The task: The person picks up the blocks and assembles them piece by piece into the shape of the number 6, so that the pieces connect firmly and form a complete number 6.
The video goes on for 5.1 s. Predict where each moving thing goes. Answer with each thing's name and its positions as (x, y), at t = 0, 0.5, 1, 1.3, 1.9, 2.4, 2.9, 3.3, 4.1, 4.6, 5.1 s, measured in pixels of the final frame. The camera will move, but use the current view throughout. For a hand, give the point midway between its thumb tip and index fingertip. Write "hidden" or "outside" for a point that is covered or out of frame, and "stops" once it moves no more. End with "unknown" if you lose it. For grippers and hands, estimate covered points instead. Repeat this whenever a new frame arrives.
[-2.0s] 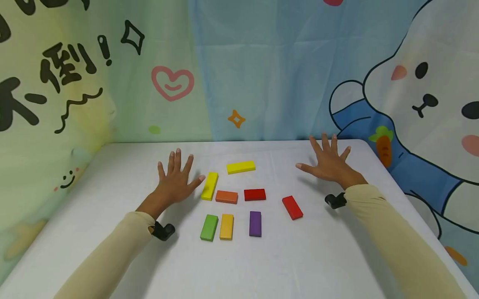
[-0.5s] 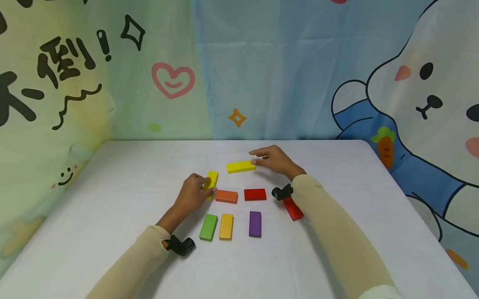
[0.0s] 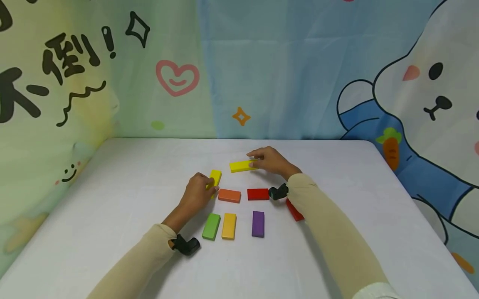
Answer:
long yellow block: (243, 166) (244, 166) (244, 167) (244, 166) (237, 162) (234, 164) stops
right hand: (254, 160) (253, 163) (255, 164) (255, 164) (251, 160) (247, 160) (244, 162) (245, 162) (244, 159) stops

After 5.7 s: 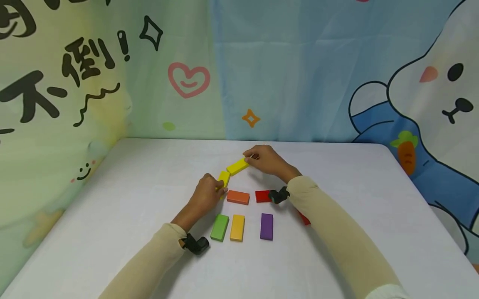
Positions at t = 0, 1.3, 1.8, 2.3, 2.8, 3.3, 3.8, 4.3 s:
right hand: (250, 158) (244, 196) (244, 196) (241, 197) (238, 201) (238, 201) (242, 194) (255, 191)

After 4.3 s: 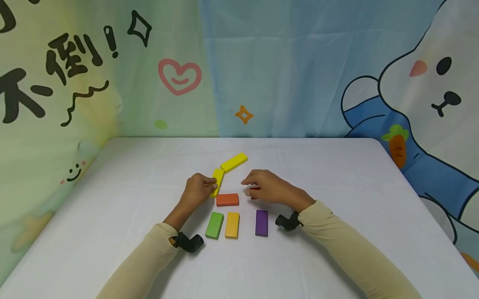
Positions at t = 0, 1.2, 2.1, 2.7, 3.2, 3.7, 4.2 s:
red block: (255, 192) (257, 195) (251, 199) stops
right hand: (250, 188) (258, 194) (252, 199) (251, 199) (250, 199) (255, 191) (262, 192)

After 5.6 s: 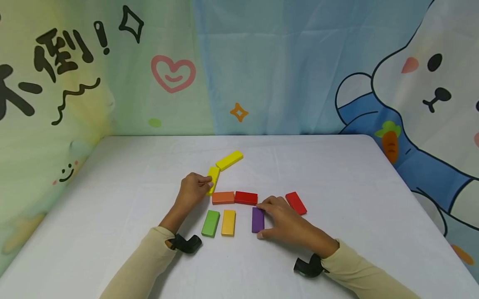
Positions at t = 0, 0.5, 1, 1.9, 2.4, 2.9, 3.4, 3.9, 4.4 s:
purple block: (257, 220) (262, 220) (267, 214) stops
right hand: (261, 219) (264, 218) (270, 213) (269, 210) (268, 207) (281, 204) (293, 204) stops

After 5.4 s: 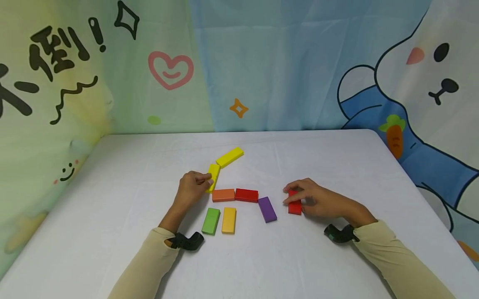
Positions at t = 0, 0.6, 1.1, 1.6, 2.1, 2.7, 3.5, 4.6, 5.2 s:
red block: (295, 203) (296, 206) (292, 205) (290, 207) (279, 209) (266, 220) (254, 231) stops
right hand: (297, 204) (296, 207) (293, 205) (290, 207) (281, 209) (270, 218) (259, 230) (261, 233) (260, 234)

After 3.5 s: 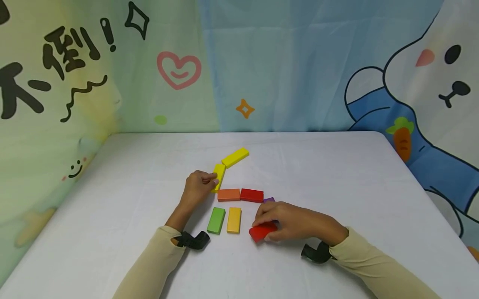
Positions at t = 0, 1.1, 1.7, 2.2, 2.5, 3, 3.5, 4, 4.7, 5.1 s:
red block: (263, 231) (264, 233) (264, 234) (261, 241) stops
green block: (216, 220) (216, 220) (216, 220) (216, 220) (216, 220) (216, 220) (216, 220) (214, 221) (214, 218) (207, 214)
left hand: (223, 177) (223, 177) (223, 177) (224, 177) (220, 173) (219, 190) (230, 207) (228, 212) (226, 206) (217, 200)
right hand: (264, 230) (266, 234) (265, 234) (262, 221) (257, 214) (248, 212) (242, 213) (238, 217) (242, 214) (244, 216)

